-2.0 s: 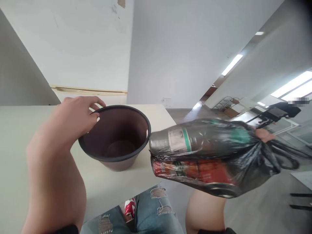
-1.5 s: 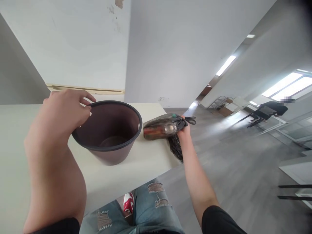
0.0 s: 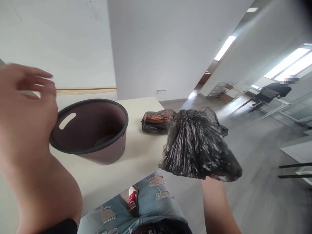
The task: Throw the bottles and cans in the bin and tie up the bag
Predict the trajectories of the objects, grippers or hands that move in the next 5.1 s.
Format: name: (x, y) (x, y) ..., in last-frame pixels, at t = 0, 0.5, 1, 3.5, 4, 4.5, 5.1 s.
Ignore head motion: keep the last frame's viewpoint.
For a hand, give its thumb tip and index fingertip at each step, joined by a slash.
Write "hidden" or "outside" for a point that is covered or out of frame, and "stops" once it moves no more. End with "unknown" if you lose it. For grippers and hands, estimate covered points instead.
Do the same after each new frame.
brown plastic waste bin: (93, 132) (93, 132) (93, 132) (93, 132) (93, 132) (83, 157) (102, 139)
black plastic bag: hidden (186, 164) (179, 181) (181, 183) (135, 164) (98, 148) (100, 127)

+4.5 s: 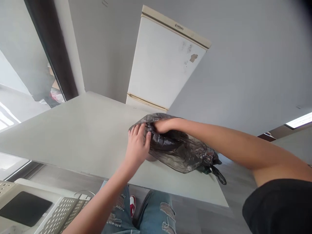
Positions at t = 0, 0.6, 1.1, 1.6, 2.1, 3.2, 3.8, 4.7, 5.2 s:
brown plastic waste bin: (151, 143) (158, 139) (164, 145) (167, 149) (165, 149) hidden (197, 134) stops
black plastic bag: (206, 159) (206, 159) (206, 159) (206, 159) (206, 159) (200, 172) (192, 164) stops
black plastic bag: (168, 143) (166, 132) (173, 142) (178, 148) (173, 145) hidden (200, 131) stops
left hand: (149, 132)/(147, 124) (146, 128)/(147, 131) (145, 140)/(143, 133) (151, 154)/(147, 138) (149, 153)/(148, 142) unknown

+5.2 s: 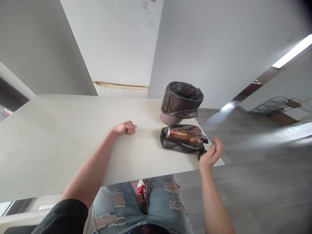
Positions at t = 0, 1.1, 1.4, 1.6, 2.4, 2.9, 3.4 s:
black plastic bag: (182, 138) (141, 110) (139, 109) (138, 109) (137, 110) (135, 113) (134, 116)
left hand: (137, 127)/(126, 128) (137, 119)/(134, 116) (124, 110)/(123, 109) (120, 108)/(119, 107) (131, 117)/(129, 110) (110, 107)/(113, 107) (116, 108)/(121, 107)
right hand: (212, 146)/(209, 140) (143, 121)/(143, 121) (151, 116)/(151, 117) (153, 114)/(152, 115) (140, 124)/(137, 119) (161, 117)/(156, 115) (136, 137)/(135, 137)

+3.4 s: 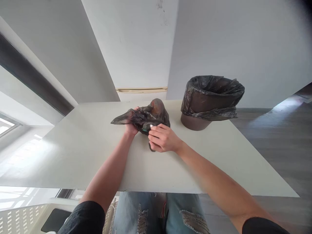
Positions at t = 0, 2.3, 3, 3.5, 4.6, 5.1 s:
black plastic bag: (150, 118) (161, 119) (158, 119) (162, 125) stops
clear bottle with teal cap: hidden (145, 129) (145, 122) (79, 135) (78, 117) (76, 117)
left hand: (132, 110)/(137, 109) (141, 113)/(143, 115) stops
right hand: (152, 141)/(151, 141) (150, 125)/(150, 128) (149, 129)/(149, 118) (78, 125)/(82, 115) (84, 132)/(90, 121) (114, 146)/(110, 144)

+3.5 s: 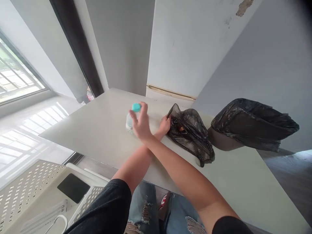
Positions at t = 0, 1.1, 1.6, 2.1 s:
clear bottle with teal cap: (133, 117) (118, 99) (121, 99) (121, 99)
right hand: (133, 108)/(136, 101) (115, 114)/(122, 106) (150, 136)/(146, 134) (191, 132)/(187, 128)

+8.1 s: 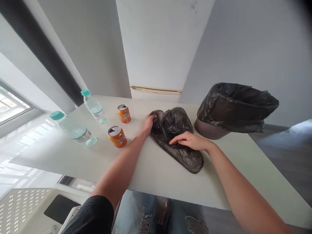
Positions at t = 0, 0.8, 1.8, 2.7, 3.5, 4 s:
black plastic bag: (175, 135) (176, 142) (173, 135) (176, 133) (167, 125) (166, 120)
left hand: (156, 113)/(158, 113) (151, 114)/(153, 130) (157, 119)/(162, 111) (171, 122)/(170, 119) (168, 133)/(171, 126) (153, 122)/(160, 113)
right hand: (178, 140)/(171, 143) (183, 126)/(179, 125) (183, 126)/(177, 121) (182, 125)/(182, 126) (180, 129)/(179, 128) (183, 125)/(180, 128)

